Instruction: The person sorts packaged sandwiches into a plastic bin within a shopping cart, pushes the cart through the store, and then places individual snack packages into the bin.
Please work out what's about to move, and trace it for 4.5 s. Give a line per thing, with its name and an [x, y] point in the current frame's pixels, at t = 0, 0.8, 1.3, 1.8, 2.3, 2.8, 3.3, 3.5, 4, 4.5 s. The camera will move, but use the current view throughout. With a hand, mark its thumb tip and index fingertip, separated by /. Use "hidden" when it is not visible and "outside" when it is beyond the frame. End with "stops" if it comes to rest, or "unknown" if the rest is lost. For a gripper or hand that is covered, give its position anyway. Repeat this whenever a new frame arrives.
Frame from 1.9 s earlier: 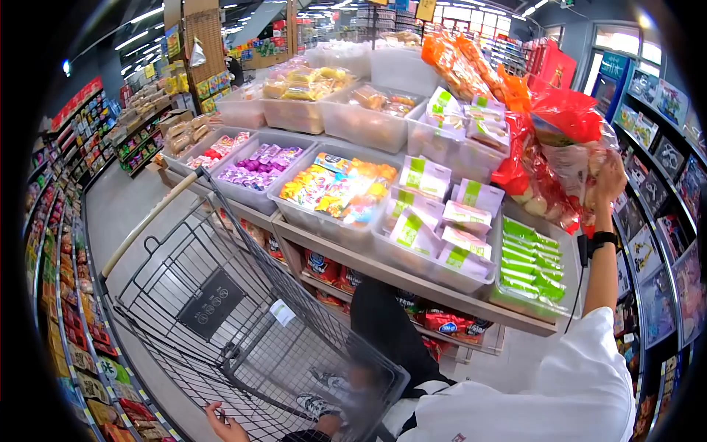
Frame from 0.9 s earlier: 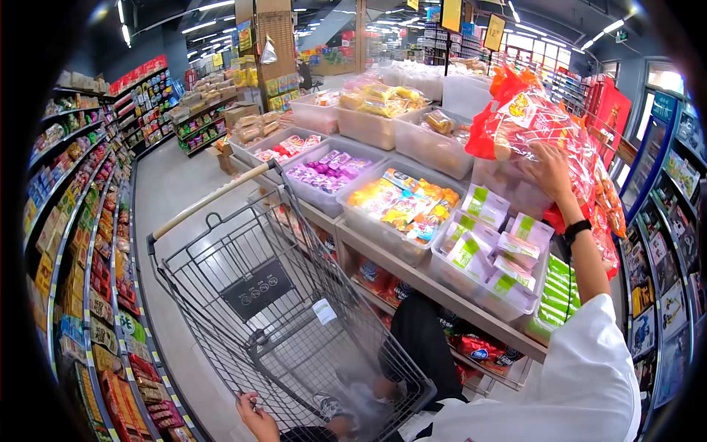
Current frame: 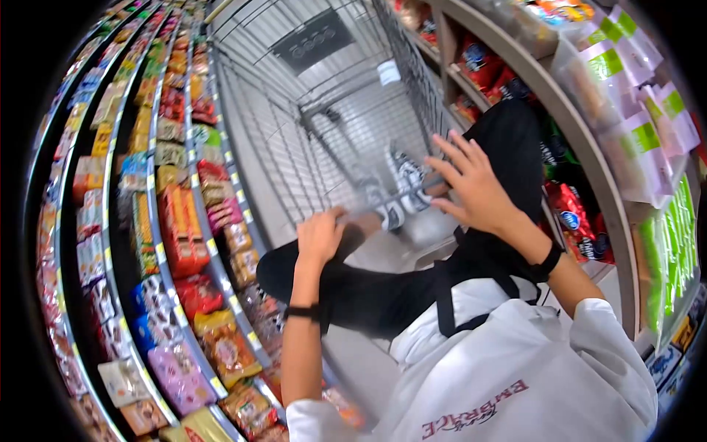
metal shopping cart: [342, 110] [310, 71] [289, 51] [257, 66] [257, 66] [282, 72] [306, 77] [303, 78] [316, 77] [310, 79]
left hand: [348, 216]/[340, 210] [338, 130]/[334, 125] [327, 146]/[337, 122] unknown
right hand: [438, 197]/[431, 160] [458, 171]/[452, 162] unknown

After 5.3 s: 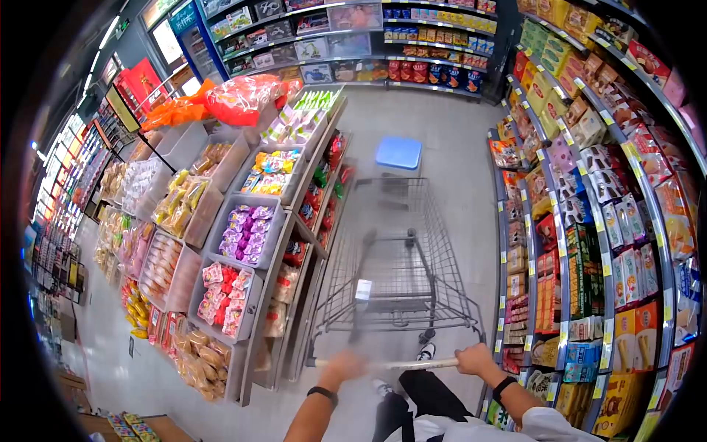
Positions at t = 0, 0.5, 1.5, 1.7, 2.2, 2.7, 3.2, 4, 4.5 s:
metal shopping cart: [395, 271] [419, 228] [432, 158] [430, 150] [429, 137] [421, 125] [409, 109] [393, 97] [376, 91]
blue-topped plastic stool: [399, 155] [413, 141] [410, 87] [414, 83] [420, 72] [407, 65] [382, 60] [373, 48] [349, 48]
left hand: [367, 365]/[361, 361] [403, 296]/[392, 294] [423, 179]/[420, 181] [430, 167]/[427, 170] [450, 146]/[446, 147] [448, 126]/[445, 127] [442, 106]/[439, 108] [431, 83]/[428, 86] [414, 73]/[412, 75]
right hand: [459, 360]/[462, 355] [484, 297]/[486, 293] [489, 184]/[488, 183] [490, 168]/[490, 167] [494, 138]/[493, 136] [484, 115]/[483, 115] [467, 95]/[468, 94] [442, 69]/[442, 69] [422, 62]/[423, 61]

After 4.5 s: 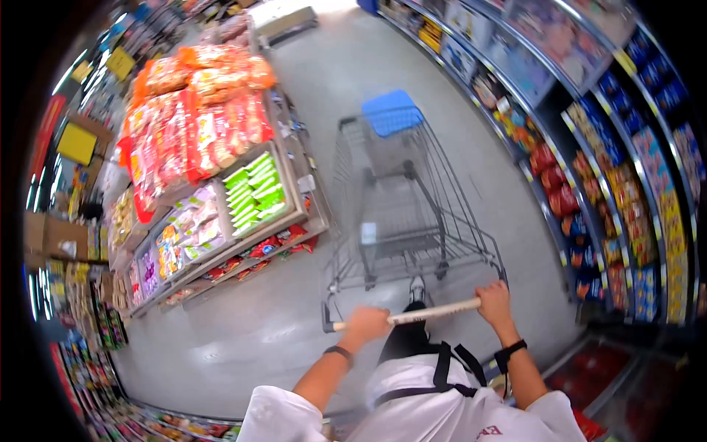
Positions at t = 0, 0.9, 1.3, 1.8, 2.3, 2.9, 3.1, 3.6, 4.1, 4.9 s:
metal shopping cart: [407, 210] [385, 119] [381, 96] [348, 63] [337, 59] [336, 36] [343, 39] [340, 20] [328, 16] [324, 14]
blue-topped plastic stool: [391, 114] [366, 61] [364, 48] [341, 36] [330, 31] [329, 15] [330, 9] [330, 4] [320, 6] outside
left hand: [388, 320]/[382, 316] [408, 215]/[401, 216] [408, 187]/[399, 189] [367, 114]/[362, 117] [355, 110]/[352, 113] [343, 83]/[340, 86] [352, 81]/[349, 85] [347, 53]/[345, 56] [328, 40]/[326, 43] [328, 35]/[327, 37]
right hand: [478, 295]/[481, 295] [479, 169]/[481, 170] [472, 142]/[473, 141] [425, 89]/[426, 84] [414, 86]/[418, 82] [399, 58]/[401, 58] [410, 64]/[413, 63] [397, 36]/[398, 36] [378, 28]/[382, 28] [374, 20]/[379, 21]

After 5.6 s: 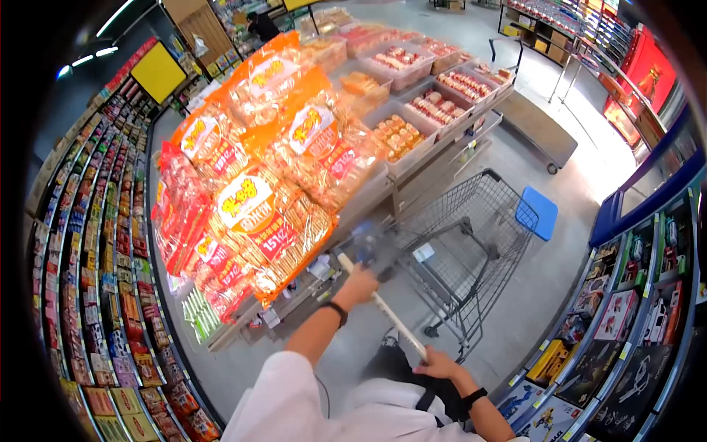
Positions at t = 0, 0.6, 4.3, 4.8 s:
metal shopping cart: [455, 254] [441, 260] [442, 253] [447, 256]
left hand: [366, 296]/[367, 292] [405, 373]/[413, 366] [418, 378]/[412, 366] unknown
right hand: [413, 369]/[423, 352] [523, 358]/[525, 354] unknown

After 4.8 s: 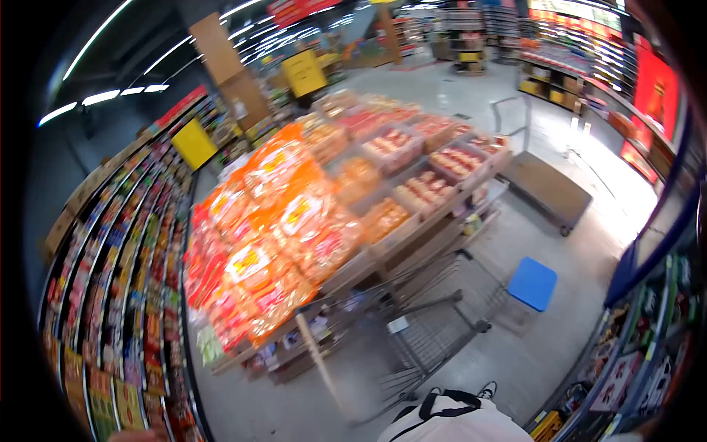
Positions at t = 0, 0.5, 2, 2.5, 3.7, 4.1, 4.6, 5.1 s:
metal shopping cart: [409, 326] [409, 326] [417, 327] [428, 311] [412, 302] [414, 314] [411, 312] [417, 316]
blue-topped plastic stool: [531, 285] [531, 285] [535, 278] [534, 276] hidden [500, 255] stops
left hand: outside/[127, 417] [539, 5]/[529, 9] [509, 302]/[503, 303] [498, 278]/[485, 284] [488, 286]/[486, 289] [484, 278]/[477, 280] stops

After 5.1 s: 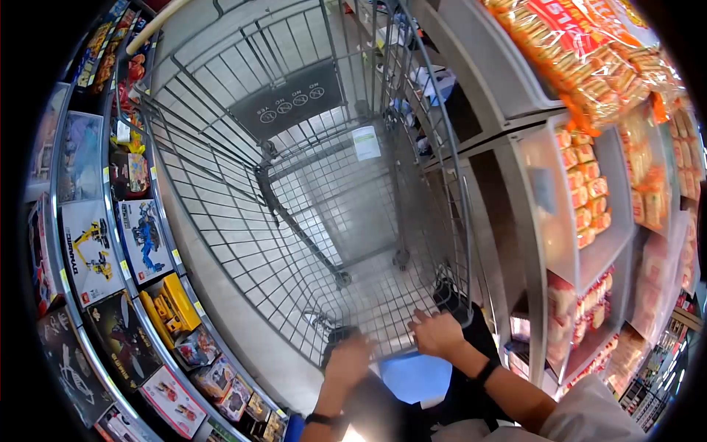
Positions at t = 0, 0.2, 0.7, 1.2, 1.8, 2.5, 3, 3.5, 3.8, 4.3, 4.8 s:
metal shopping cart: [326, 193] [333, 204] [350, 204] [333, 206] [326, 201] [333, 190] [345, 222] [343, 227] stops
small orange snack packet: hidden hidden hidden hidden hidden hidden hidden hidden hidden [580, 188] [488, 413]
left hand: [370, 350]/[376, 338] [369, 351]/[375, 336] [374, 345]/[373, 335] [368, 326]/[359, 317] [360, 319]/[362, 314] [362, 326]/[359, 313] [348, 376]/[361, 365] unknown
right hand: [421, 334]/[418, 325] [420, 333]/[418, 323] [417, 324]/[423, 315] [414, 324]/[422, 305] [407, 321]/[416, 300] [479, 420]/[481, 403] unknown

